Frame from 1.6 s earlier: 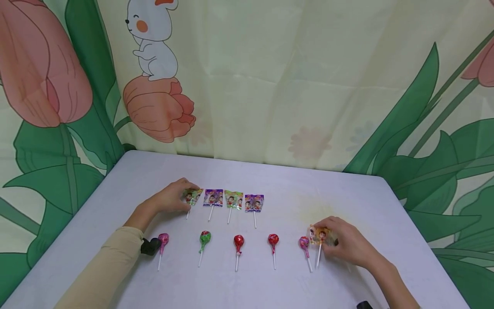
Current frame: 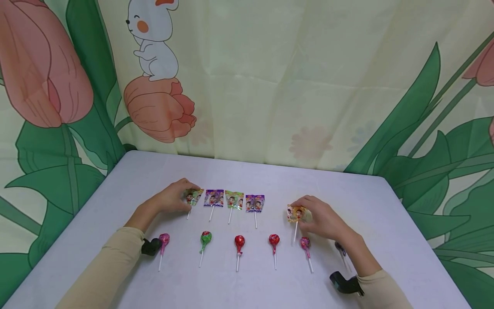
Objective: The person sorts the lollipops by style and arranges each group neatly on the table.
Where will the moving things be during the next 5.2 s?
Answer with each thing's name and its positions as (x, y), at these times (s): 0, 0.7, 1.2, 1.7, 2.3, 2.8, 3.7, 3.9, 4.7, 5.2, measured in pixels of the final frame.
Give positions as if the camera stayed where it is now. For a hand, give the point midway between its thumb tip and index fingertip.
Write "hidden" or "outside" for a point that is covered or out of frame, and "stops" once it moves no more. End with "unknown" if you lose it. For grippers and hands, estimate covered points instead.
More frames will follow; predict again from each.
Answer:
orange flat-wrapped lollipop: (297, 214) (284, 208) (277, 207) stops
left hand: (197, 200) (197, 201) (197, 201) (197, 201) (197, 201) (193, 199) (179, 216) (177, 218) (171, 235) (170, 240)
right hand: (298, 217) (285, 212) (280, 210) (280, 213) (281, 213) (275, 215) (245, 229) (237, 232) (212, 238) (206, 240)

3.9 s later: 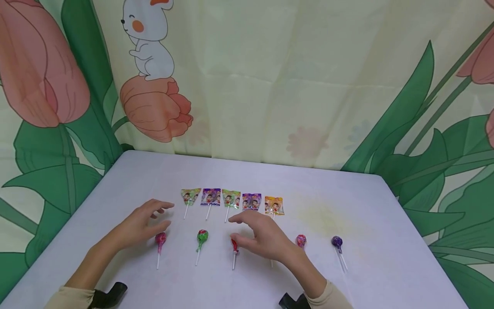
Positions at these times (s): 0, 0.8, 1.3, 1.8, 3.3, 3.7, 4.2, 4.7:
pink round lollipop: (161, 240) (161, 240) (161, 240) (160, 239) (181, 228) stops
left hand: (174, 217) (168, 233) (167, 239) (166, 239) (187, 228) stops
right hand: (233, 231) (208, 237) (202, 238) (201, 236) (201, 236) (198, 230) (197, 228) (205, 226)

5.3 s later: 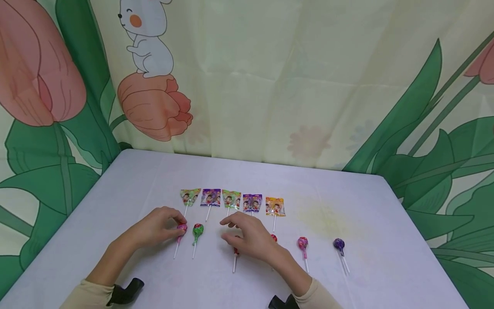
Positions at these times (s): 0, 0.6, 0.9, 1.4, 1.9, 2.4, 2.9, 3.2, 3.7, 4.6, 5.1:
red round lollipop: (236, 245) (236, 245) (236, 242) (236, 242) (234, 241) (227, 236) (217, 231) stops
right hand: (224, 232) (233, 239) (234, 242) (234, 242) (232, 240) (225, 235) (215, 230) (212, 229) (212, 230) (223, 232) (234, 234)

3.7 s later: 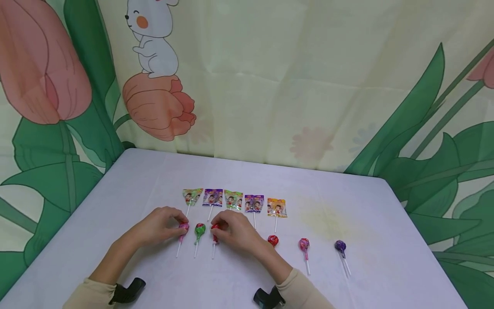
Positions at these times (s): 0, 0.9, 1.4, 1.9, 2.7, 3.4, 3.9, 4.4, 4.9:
red round lollipop: (273, 240) (273, 240) (273, 240) (273, 240) (273, 240) (273, 241) (273, 241) (270, 239) (261, 236)
right hand: (214, 230) (225, 231) (236, 234) (250, 234) (266, 236) (270, 241) (270, 242) (267, 240) (258, 237)

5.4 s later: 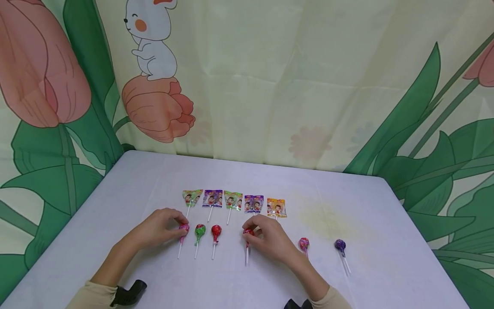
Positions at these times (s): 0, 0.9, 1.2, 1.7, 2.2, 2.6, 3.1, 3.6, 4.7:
red round lollipop: (249, 234) (231, 232) stops
right hand: (246, 235) (228, 232) (228, 232) (228, 232) (231, 233) (241, 234) (252, 235) (264, 237) (291, 237)

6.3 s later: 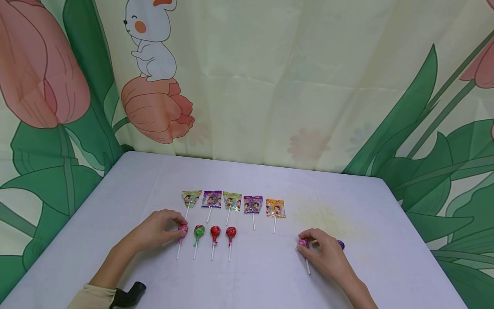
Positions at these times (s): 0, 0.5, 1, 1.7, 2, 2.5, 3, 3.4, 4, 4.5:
pink round lollipop: (303, 245) (302, 244) (297, 242) (279, 239) (272, 239) (260, 237) (251, 232) (248, 233) stops
right hand: (301, 244) (301, 243) (295, 241) (277, 239) (271, 238) (259, 236) (250, 232) (246, 232) stops

